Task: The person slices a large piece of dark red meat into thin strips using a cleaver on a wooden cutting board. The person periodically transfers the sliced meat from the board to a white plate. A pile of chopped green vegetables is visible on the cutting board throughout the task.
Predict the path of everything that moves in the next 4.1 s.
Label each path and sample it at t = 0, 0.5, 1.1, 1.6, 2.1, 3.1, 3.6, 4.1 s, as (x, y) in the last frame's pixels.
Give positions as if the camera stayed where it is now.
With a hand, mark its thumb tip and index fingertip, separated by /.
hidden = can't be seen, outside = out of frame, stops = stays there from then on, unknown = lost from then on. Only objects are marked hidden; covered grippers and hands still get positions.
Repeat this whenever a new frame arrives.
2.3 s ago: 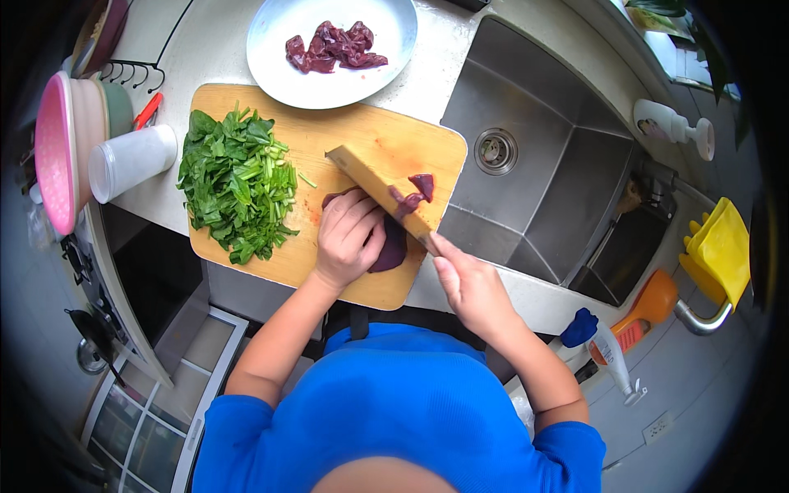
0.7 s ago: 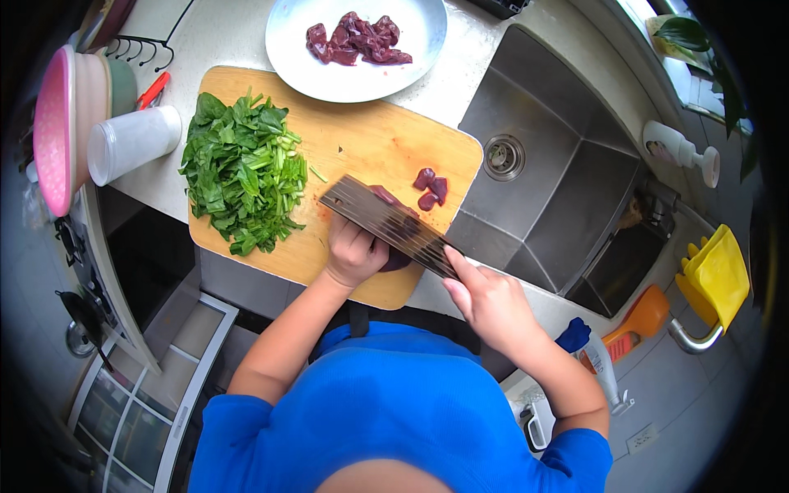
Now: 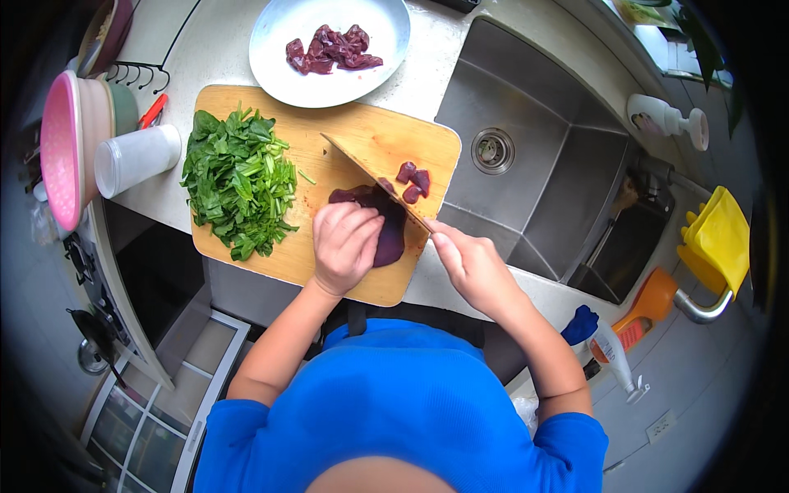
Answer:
cleaver with black handle: (385, 187) (379, 214) (394, 215) (347, 197) (378, 227) (337, 203) (393, 192) (466, 176)
large piece of dark red meat: (382, 227) (386, 244) (390, 243) (386, 253) (382, 253) (378, 257) (368, 247) (359, 283)
left hand: (374, 224)/(378, 215) (376, 227)/(379, 211) (378, 224)/(379, 214) (380, 228)/(381, 214) (369, 229)/(369, 214) (378, 232)/(374, 214) (359, 230)/(363, 224) (393, 182)/(399, 155)
right hand: (433, 236)/(426, 216) (421, 261)/(426, 232) (443, 278)/(447, 244) (385, 251)/(397, 220) (426, 285)/(431, 249) (381, 252)/(394, 218) (436, 239)/(433, 223) (511, 198)/(496, 254)

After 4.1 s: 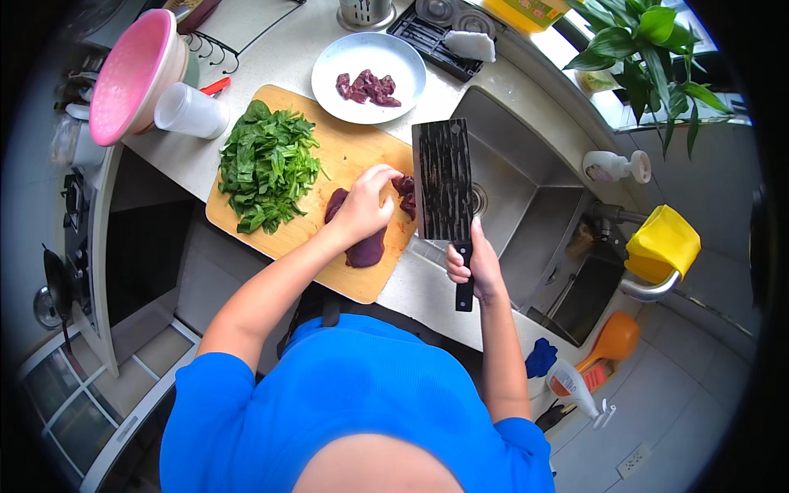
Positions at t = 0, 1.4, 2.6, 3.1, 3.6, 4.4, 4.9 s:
cleaver with black handle: (446, 195) (482, 216) hidden (472, 220) (475, 212) (411, 248) (360, 219)
large piece of dark red meat: (361, 242) (361, 242) (361, 242) (373, 237) (367, 194) (376, 205) (382, 209)
bunch of dark red meat slices: (404, 194) hidden hidden (368, 91) stops
left hand: (390, 196)/(398, 175) (406, 202)/(414, 195) (368, 162)/(371, 158) (369, 212)/(354, 190) (359, 235)/(373, 213) (376, 236)/(380, 225) (377, 241)/(382, 227)
right hand: (478, 215)/(464, 259) (505, 242)/(491, 280) unknown

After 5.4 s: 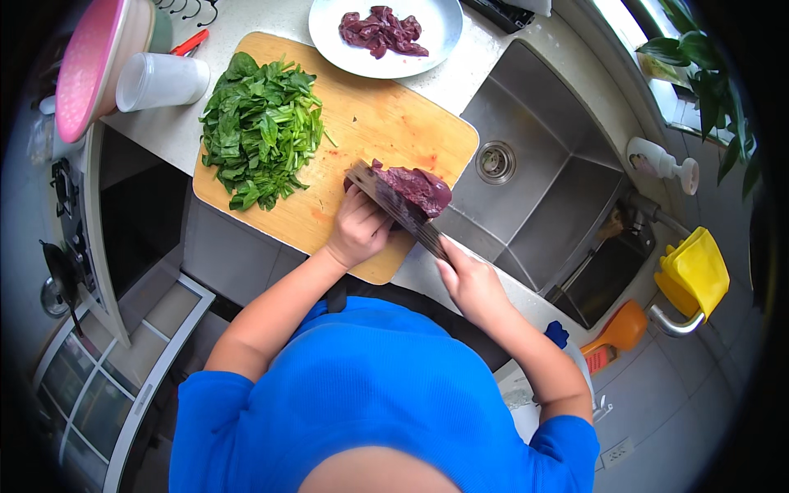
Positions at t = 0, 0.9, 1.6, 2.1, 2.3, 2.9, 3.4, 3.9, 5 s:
cleaver with black handle: (401, 212) (412, 232) (394, 206) (521, 214) (520, 222) (520, 210) (476, 205) (442, 196) (377, 148)
large piece of dark red meat: (407, 192) (401, 193) (402, 184) (411, 157) (385, 147) (405, 140) (395, 148) (363, 155) (352, 158)
left hand: (390, 217)/(397, 203) (389, 230)/(390, 204) (359, 225)/(355, 215) (408, 175)/(422, 154) (383, 142)/(392, 123) (332, 142)/(338, 130) (386, 171)/(394, 157) (406, 172)/(417, 156) (382, 179)/(392, 162)
right hand: (431, 265)/(443, 236) (437, 285)/(447, 262) (416, 243)/(418, 227) (532, 276)/(503, 302) (532, 282)/(501, 307) (539, 268)/(503, 300) (475, 277)/(485, 249) (462, 267)/(473, 238) (402, 208)/(420, 182)

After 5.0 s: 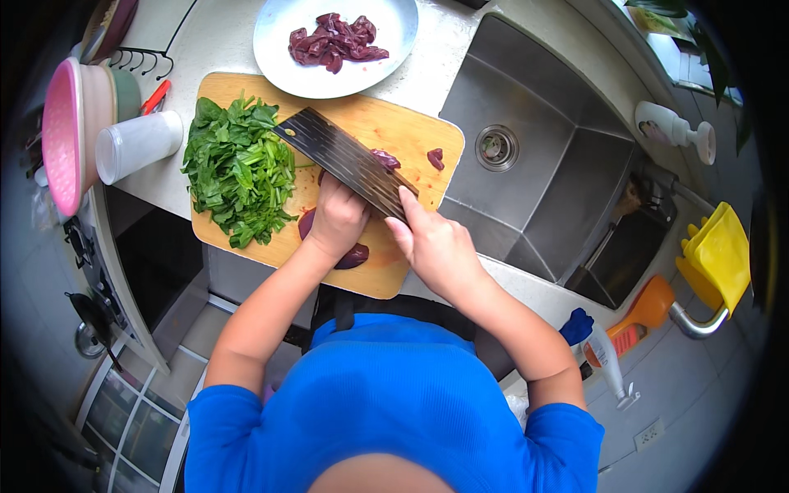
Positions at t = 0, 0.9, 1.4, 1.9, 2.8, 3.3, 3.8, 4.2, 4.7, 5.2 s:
cleaver with black handle: (354, 168) (419, 194) (405, 200) (401, 157) (385, 183) (364, 194) (328, 168) (377, 188) (323, 177) (349, 188)
large piece of dark red meat: (335, 180) (349, 178) (353, 173) (358, 175) (353, 185) (360, 178) (358, 189) (357, 199) hidden hidden
bunch of dark red meat strips: (435, 159) (435, 159) (435, 159) (423, 163) (418, 166) stops
left hand: (369, 195)/(375, 177) (298, 173)/(297, 173) (355, 190)/(358, 173) (364, 198)/(367, 181) (359, 194)/(365, 179) (359, 201)/(364, 183) (356, 201)/(361, 183) (347, 196)/(351, 182) stops
right hand: (391, 226)/(407, 194) (455, 265)/(452, 245) (447, 271)/(453, 241) (438, 231)/(447, 201) (425, 248)/(439, 212) (403, 250)/(419, 216) (375, 228)/(392, 196) (423, 260)/(434, 223) (364, 231)/(378, 195) (388, 240)/(398, 208)

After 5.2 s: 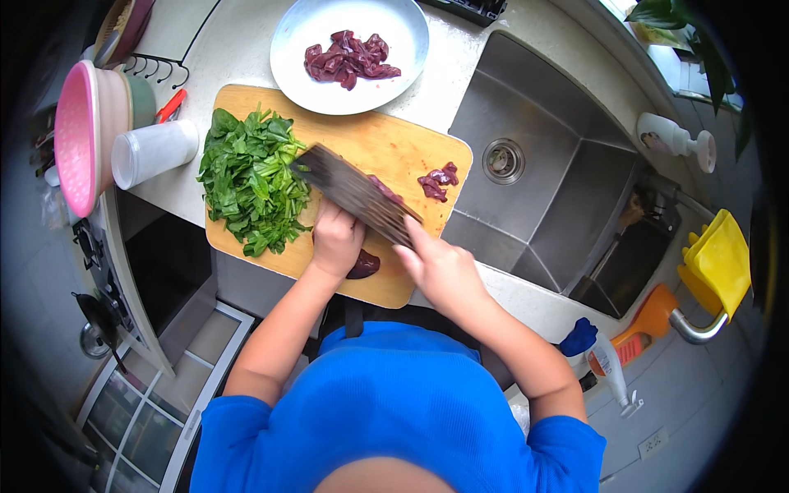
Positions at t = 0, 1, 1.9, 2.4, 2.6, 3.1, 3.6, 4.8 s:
cleaver with black handle: (364, 200) (375, 218) (413, 182) (403, 210) (404, 228) (392, 221) (403, 199) (392, 192)
left hand: (363, 209)/(364, 195) (364, 217)/(364, 199) (372, 216)/(368, 202) (375, 216)/(377, 201) (371, 217)/(380, 199) (371, 221)/(378, 203) (374, 217)/(378, 204) (380, 221)/(377, 208)
right hand: (401, 251)/(410, 220) (402, 274)/(422, 238) (453, 249)/(454, 220) (446, 279)/(453, 247) (441, 289)/(452, 255) (426, 280)/(443, 245) (440, 270)/(452, 236) (436, 259)/(442, 225)

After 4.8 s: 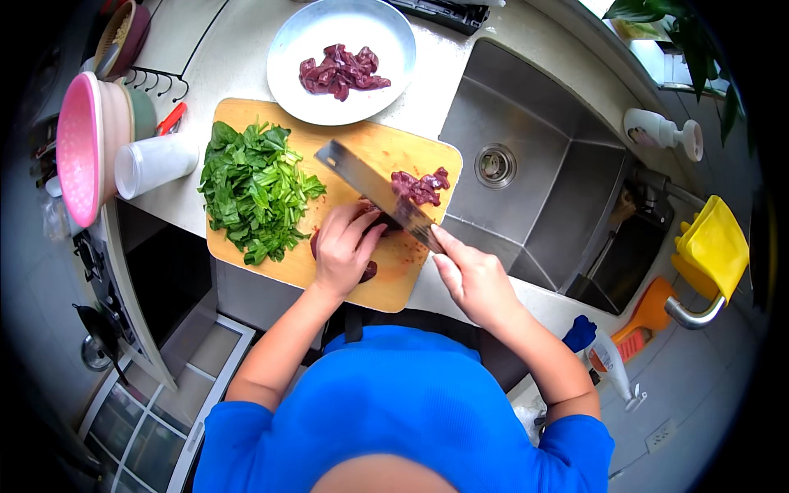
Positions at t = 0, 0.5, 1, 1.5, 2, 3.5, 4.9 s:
cleaver with black handle: (385, 197) (396, 240) (378, 226) (444, 186) (365, 203) (443, 211) (405, 212)
large piece of dark red meat: (380, 219) (375, 208) (371, 203) (386, 223) hidden hidden (385, 221)
bunch of dark red meat strips: (420, 186) (420, 186) (420, 186) (420, 186) (420, 186) (420, 181) (343, 73)
left hand: (374, 226)/(371, 213) (364, 234)/(369, 216) (368, 232)/(374, 214) (371, 202)/(370, 191) (377, 218)/(377, 201) (412, 197)/(420, 160) (376, 205)/(374, 189)
right hand: (429, 260)/(434, 227) (438, 289)/(449, 257) (411, 272)/(423, 237) (480, 228)/(477, 264) (400, 247)/(410, 221) (476, 229)/(472, 274) (445, 281)/(453, 246)

